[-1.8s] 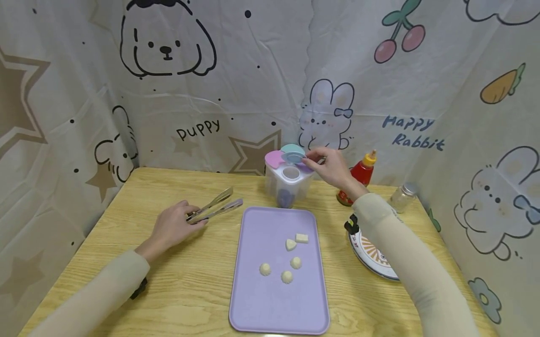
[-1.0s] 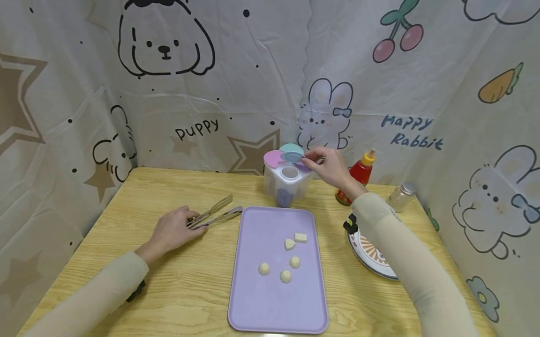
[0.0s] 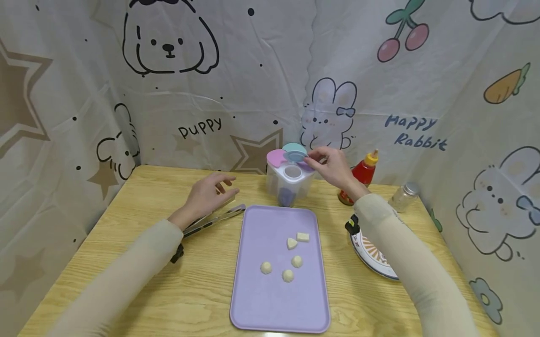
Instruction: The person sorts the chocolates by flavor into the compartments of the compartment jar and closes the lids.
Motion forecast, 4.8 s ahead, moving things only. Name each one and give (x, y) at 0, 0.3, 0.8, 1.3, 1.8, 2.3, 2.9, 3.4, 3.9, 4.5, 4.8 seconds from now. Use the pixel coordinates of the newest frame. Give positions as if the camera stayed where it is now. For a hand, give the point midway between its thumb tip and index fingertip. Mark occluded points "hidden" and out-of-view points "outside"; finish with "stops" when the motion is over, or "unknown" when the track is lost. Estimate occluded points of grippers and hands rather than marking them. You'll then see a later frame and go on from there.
left hand: (237, 185) (260, 173) (285, 157) (290, 157) (289, 163) (286, 174) (287, 177) (288, 177) (288, 178) (296, 178) (298, 177)
right hand: (304, 159) (305, 159) (304, 160) (304, 159) (299, 164) (298, 175) (296, 179) (297, 181) (297, 181) (304, 164) (303, 162)

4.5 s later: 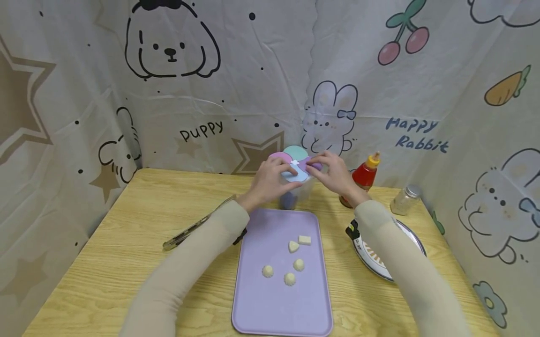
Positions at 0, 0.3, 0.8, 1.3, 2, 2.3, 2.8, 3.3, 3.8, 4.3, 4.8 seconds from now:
left hand: (298, 180) (299, 179) (292, 178) (285, 176) (274, 169) (278, 172) stops
right hand: (306, 166) (304, 164) (306, 169) (306, 175) (296, 181) (296, 181) (291, 180) (292, 179) (298, 174) (301, 167) (303, 161)

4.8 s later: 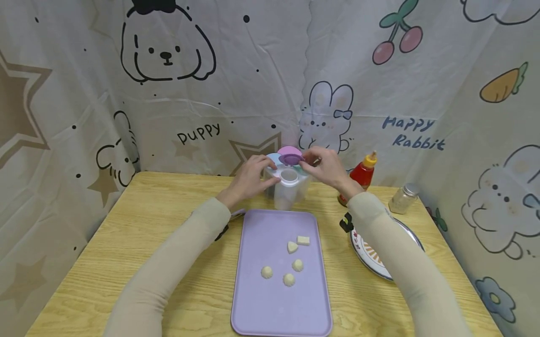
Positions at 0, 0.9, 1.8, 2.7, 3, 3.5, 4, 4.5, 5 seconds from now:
metal tongs: (237, 214) (237, 214) (215, 218) (215, 215) (214, 209) (224, 222) (233, 246) (237, 262) (241, 273)
left hand: (278, 176) (237, 194) (211, 223) (212, 220) (209, 215) (219, 227) (226, 248) (229, 262) (232, 273)

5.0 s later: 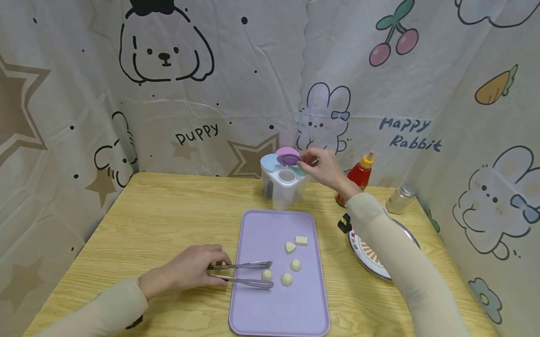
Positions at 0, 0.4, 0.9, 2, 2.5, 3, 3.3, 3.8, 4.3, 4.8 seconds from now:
metal tongs: (239, 273) (240, 272) (239, 263) (255, 185) (264, 174) (265, 172) (259, 179) (247, 204) (256, 233) (264, 244)
round white chocolate: (267, 275) (267, 273) (268, 264) (282, 180) (289, 170) (281, 203) stops
left hand: (230, 273) (231, 271) (231, 264) (246, 191) (254, 181) (255, 182) (249, 186) (238, 210) (246, 236) (253, 245)

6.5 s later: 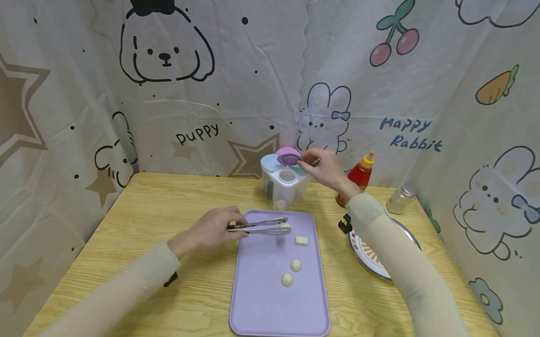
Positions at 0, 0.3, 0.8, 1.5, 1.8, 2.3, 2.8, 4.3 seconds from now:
metal tongs: (258, 227) (256, 202) (264, 175) (264, 173) (256, 180) (249, 227) (254, 263) (259, 274)
triangular white chocolate: (284, 226) (285, 199) (288, 170) (289, 170) (282, 200) stops
left hand: (248, 231) (246, 209) (250, 183) (253, 181) (245, 189) (238, 231) (244, 264) (248, 272)

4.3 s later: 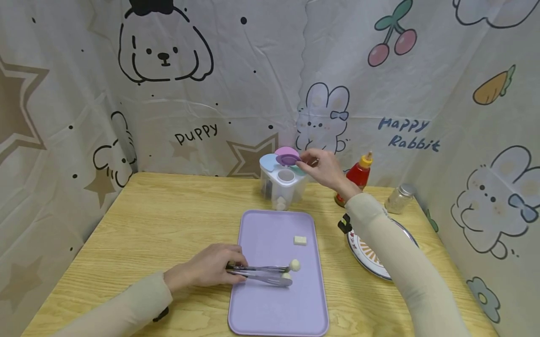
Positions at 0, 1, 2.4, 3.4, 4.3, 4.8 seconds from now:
metal tongs: (258, 273) (249, 204) (254, 180) (264, 253) (270, 262) (266, 256)
round white chocolate: (286, 277) (280, 200) (280, 197) hidden hidden hidden
left hand: (247, 272) (239, 210) (244, 187) (252, 252) (258, 261) (255, 257)

